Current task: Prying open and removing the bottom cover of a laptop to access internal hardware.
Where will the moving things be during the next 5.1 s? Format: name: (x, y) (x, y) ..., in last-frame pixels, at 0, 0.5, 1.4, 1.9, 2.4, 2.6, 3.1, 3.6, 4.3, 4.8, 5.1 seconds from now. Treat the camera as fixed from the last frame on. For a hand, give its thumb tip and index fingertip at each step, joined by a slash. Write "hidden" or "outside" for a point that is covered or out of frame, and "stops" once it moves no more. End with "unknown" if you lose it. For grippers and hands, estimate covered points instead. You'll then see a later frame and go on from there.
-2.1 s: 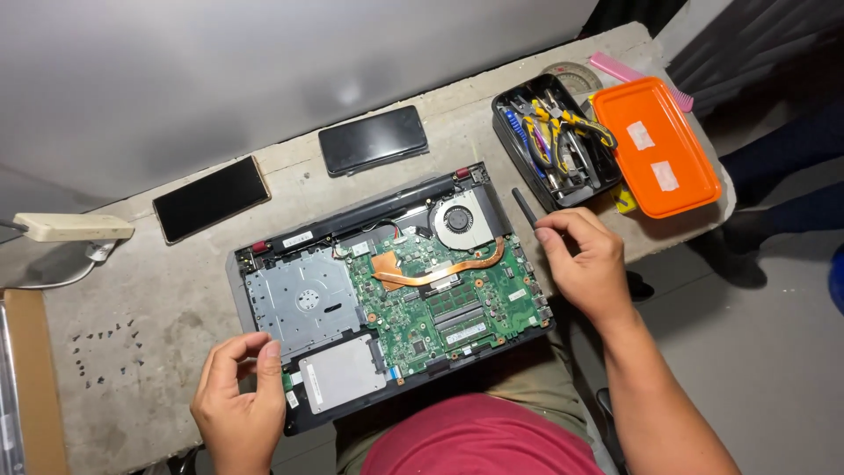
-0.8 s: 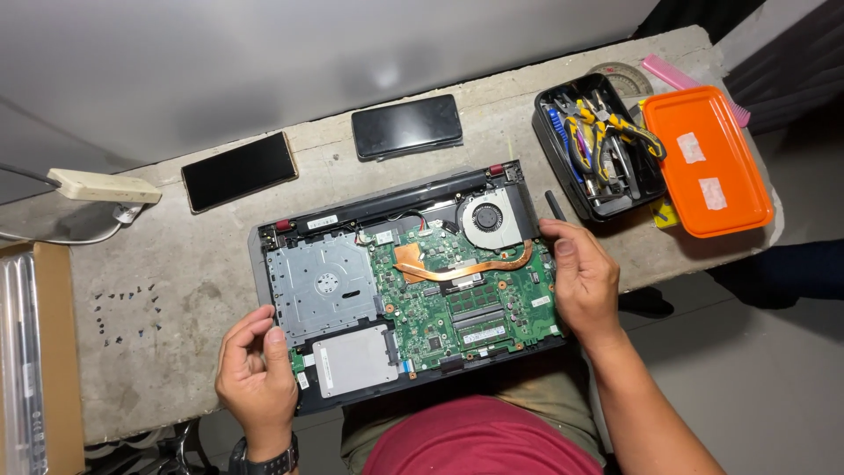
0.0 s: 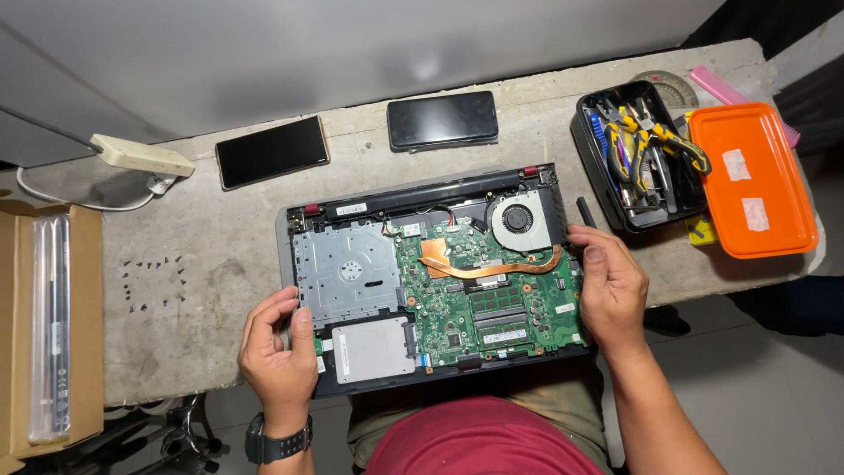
left hand: (300, 310)/(296, 304) (300, 311)/(295, 305) (306, 314)/(299, 308) (309, 308)/(300, 305) (312, 307)/(301, 301) (318, 311)/(305, 300) (309, 321)/(309, 306) (283, 320)/(295, 303) (358, 381)/(352, 337) (363, 382)/(358, 334) (365, 383)/(360, 333)
right hand: (594, 245)/(571, 239) (590, 245)/(569, 241) (499, 286)/(495, 279) (515, 275)/(510, 271) (528, 277)/(522, 274) (532, 280)/(526, 277) (506, 299)/(502, 296) (470, 310)/(468, 307) (472, 309)/(470, 308) (481, 309)/(477, 307) (481, 307)/(475, 304)

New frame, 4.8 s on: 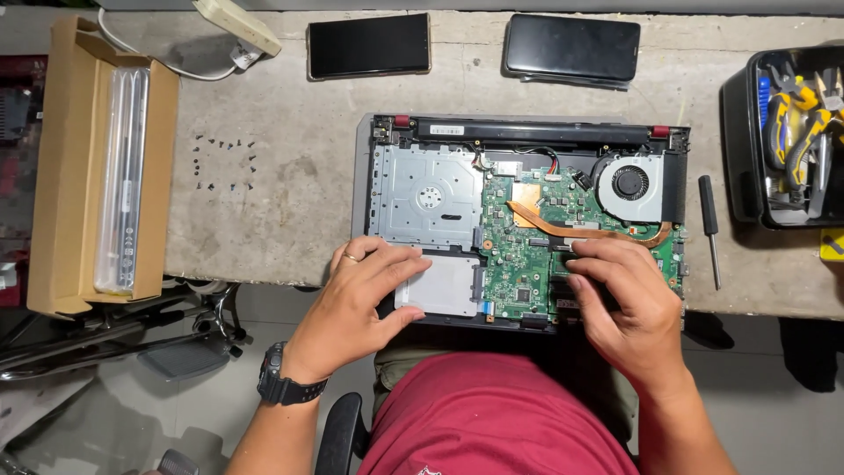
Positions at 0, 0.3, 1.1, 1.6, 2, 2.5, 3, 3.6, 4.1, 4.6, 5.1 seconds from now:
black-handled screwdriver: (711, 231) (711, 231) (711, 231) (711, 231) (711, 231) (711, 231) (715, 225) (715, 214) stops
left hand: (423, 314)/(428, 265) (424, 316)/(431, 265) (422, 314)/(430, 272) (424, 317)/(435, 271) (427, 316)/(437, 275) (437, 316)/(438, 261) (372, 248)/(364, 212) (374, 245)/(367, 214) (381, 244)/(376, 210) stops
right hand: (573, 270)/(569, 267) (575, 268)/(568, 264) (687, 257)/(685, 246) (682, 257)/(690, 236) (693, 256)/(694, 236) (712, 252)/(701, 232) (728, 239)/(728, 233) (723, 227)/(721, 221) (721, 228)/(721, 227) stops

